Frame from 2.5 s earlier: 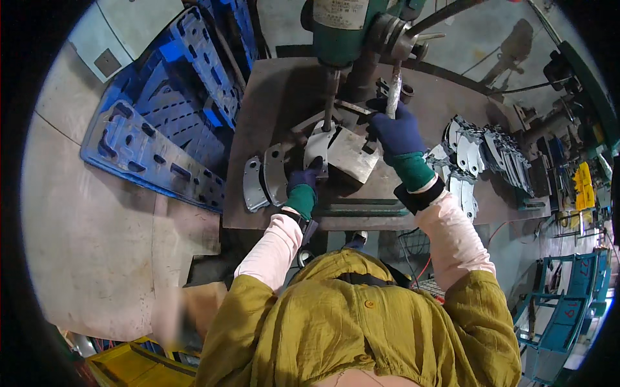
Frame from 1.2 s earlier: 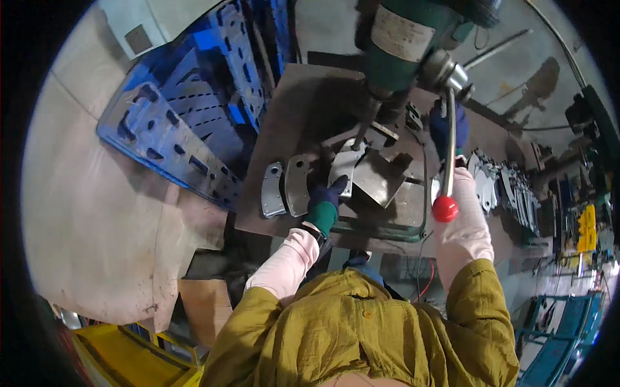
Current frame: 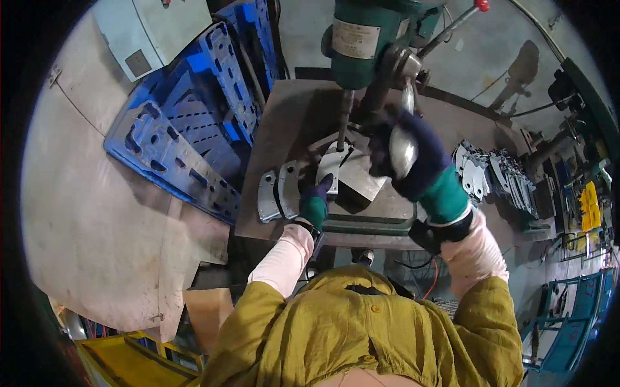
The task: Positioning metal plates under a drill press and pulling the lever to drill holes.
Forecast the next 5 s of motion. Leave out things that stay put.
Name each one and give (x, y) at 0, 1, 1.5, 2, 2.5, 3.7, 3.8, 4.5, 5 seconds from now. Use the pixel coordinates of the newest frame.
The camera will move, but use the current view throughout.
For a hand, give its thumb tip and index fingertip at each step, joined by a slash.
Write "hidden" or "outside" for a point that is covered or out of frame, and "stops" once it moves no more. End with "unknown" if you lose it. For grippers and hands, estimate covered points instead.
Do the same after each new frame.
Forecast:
drill press feed lever with plastic-wrapped grip: (404, 140) (418, 70) (418, 70) (418, 70) (418, 70) (439, 71) (442, 71) (410, 132) (398, 121)
curved metal plate: (330, 168) (264, 191) (272, 187) (268, 188) hidden (267, 195) stops
curved metal plate: hidden hidden (457, 210) (457, 210) (458, 203) (327, 172) (329, 169) stops
left hand: (328, 174)/(322, 177) (260, 207)/(255, 200) (272, 208)/(258, 200) (268, 206)/(253, 196) (289, 180)/(279, 168) (328, 185)/(329, 188) (331, 180)/(330, 184) stops
right hand: (397, 119)/(378, 119) (450, 177)/(433, 180) (438, 221)/(453, 212) (440, 226)/(450, 213) (462, 210)/(463, 206) (468, 59)/(401, 65) (461, 52)/(399, 57) (413, 99)/(379, 97) (376, 139)/(373, 133)

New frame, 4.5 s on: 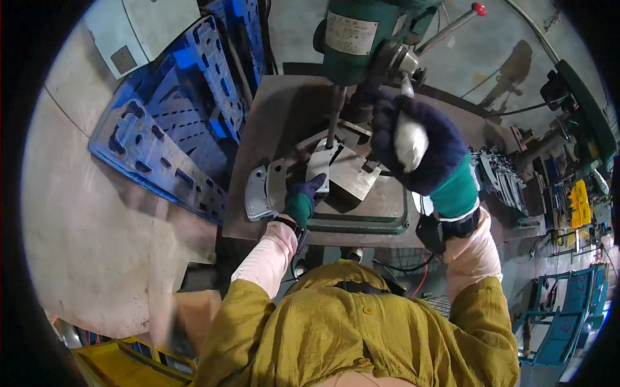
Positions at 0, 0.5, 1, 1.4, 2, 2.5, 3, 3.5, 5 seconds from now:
drill press feed lever with plastic-wrapped grip: (410, 134) (395, 121) (396, 116) (402, 115) (407, 112) (438, 90) (396, 115) (450, 73) (439, 66)
curved metal plate: (320, 165) (320, 165) (320, 165) (322, 167) (321, 169) (322, 168) (318, 163) (325, 168) (254, 191)
left hand: (321, 174)/(320, 178) (324, 176)/(320, 181) (321, 183)/(308, 182) (322, 177)/(316, 179) (321, 184)/(307, 175) (323, 173)/(322, 183) (323, 176)/(309, 176) (318, 172)/(315, 171) (254, 206)/(245, 204)
right hand: (414, 100)/(379, 96) (371, 138)/(367, 132) (380, 131)/(382, 121) (388, 124)/(391, 113) (394, 111)/(396, 103) (414, 91)/(422, 81) (382, 130)/(381, 127) (443, 46)/(392, 46) (442, 221)/(438, 216)

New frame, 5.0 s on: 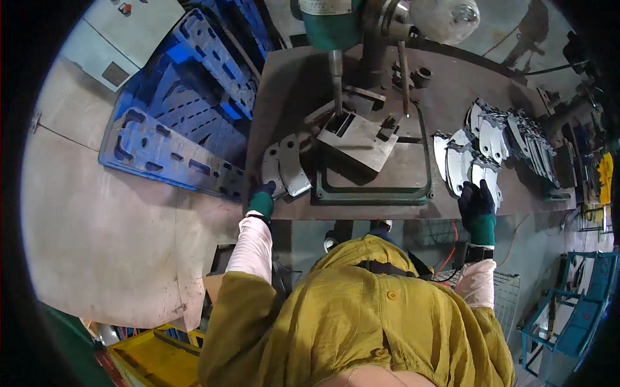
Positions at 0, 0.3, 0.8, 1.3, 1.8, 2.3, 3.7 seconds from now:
drill press feed lever with plastic-wrapped grip: (444, 17) (444, 17) (444, 17) (444, 17) (444, 17) (444, 17) (405, 78)
curved metal plate: (456, 168) (456, 168) (456, 168) (457, 166) (445, 159) (344, 152) (331, 137)
left hand: (272, 185)/(264, 184) (274, 178)/(263, 175) (272, 188)/(271, 187) (266, 173)/(247, 167) (356, 170)/(356, 150) (333, 176)/(335, 171) (339, 156)/(327, 160)
right hand: (467, 189)/(463, 184) (484, 180)/(471, 182) (455, 191)/(468, 184) (450, 186)/(455, 177) (478, 163)/(468, 159) (440, 71)/(393, 75) (379, 104)/(376, 98)

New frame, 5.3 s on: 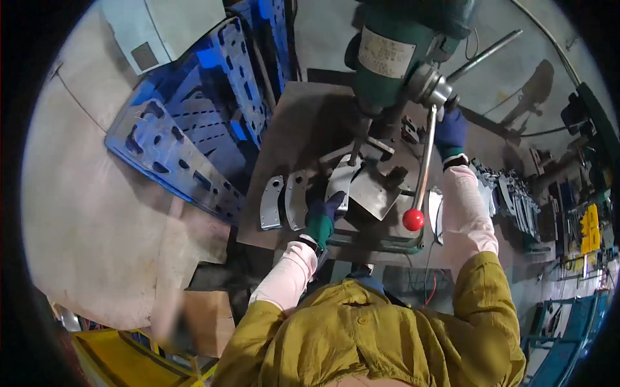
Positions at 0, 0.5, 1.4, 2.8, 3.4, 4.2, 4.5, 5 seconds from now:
drill press feed lever with plastic-wrapped grip: (449, 106) (421, 133) (468, 96) (416, 96) (416, 96) (416, 96) (416, 96) (466, 103)
curved metal plate: (341, 181) (341, 178) (324, 196) (253, 203) (265, 204) stops
curved metal plate: hidden hidden hidden (439, 218) (440, 216) (405, 231) (358, 222) (327, 181)
left hand: (342, 194)/(332, 188) (341, 188)/(337, 194) (319, 210)/(316, 211) (247, 220)/(244, 218) (261, 210)/(254, 201) (383, 232)/(386, 207) (342, 232)/(347, 227) (331, 209)/(331, 193)
right hand: (432, 112)/(442, 104) (408, 143)/(415, 142) (467, 109)/(426, 108) (431, 245)/(452, 222) (451, 234)/(454, 228) (434, 225)/(422, 221) (426, 168)/(404, 161) (482, 68)/(437, 62)

